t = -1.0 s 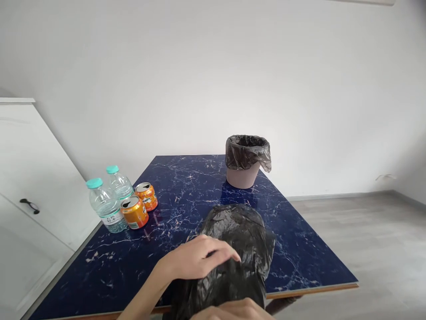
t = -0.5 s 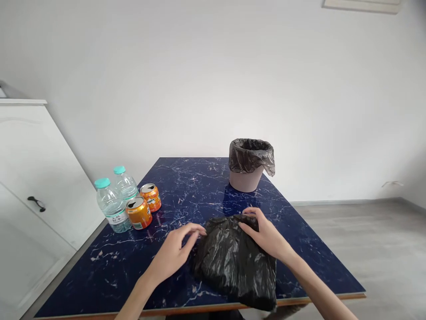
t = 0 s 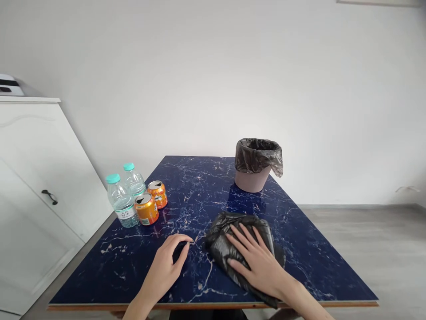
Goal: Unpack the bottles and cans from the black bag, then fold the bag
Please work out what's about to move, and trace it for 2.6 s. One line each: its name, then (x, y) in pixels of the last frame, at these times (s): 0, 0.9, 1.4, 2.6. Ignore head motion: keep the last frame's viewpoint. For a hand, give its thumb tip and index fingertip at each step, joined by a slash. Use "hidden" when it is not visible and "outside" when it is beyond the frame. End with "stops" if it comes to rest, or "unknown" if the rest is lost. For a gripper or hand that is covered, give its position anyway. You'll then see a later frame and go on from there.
black plastic bag: (244, 253) (249, 247) (260, 233) (293, 225)
right hand: (232, 261)/(226, 233) (231, 262)/(225, 233) (234, 236)/(236, 218) (258, 219)/(258, 206)

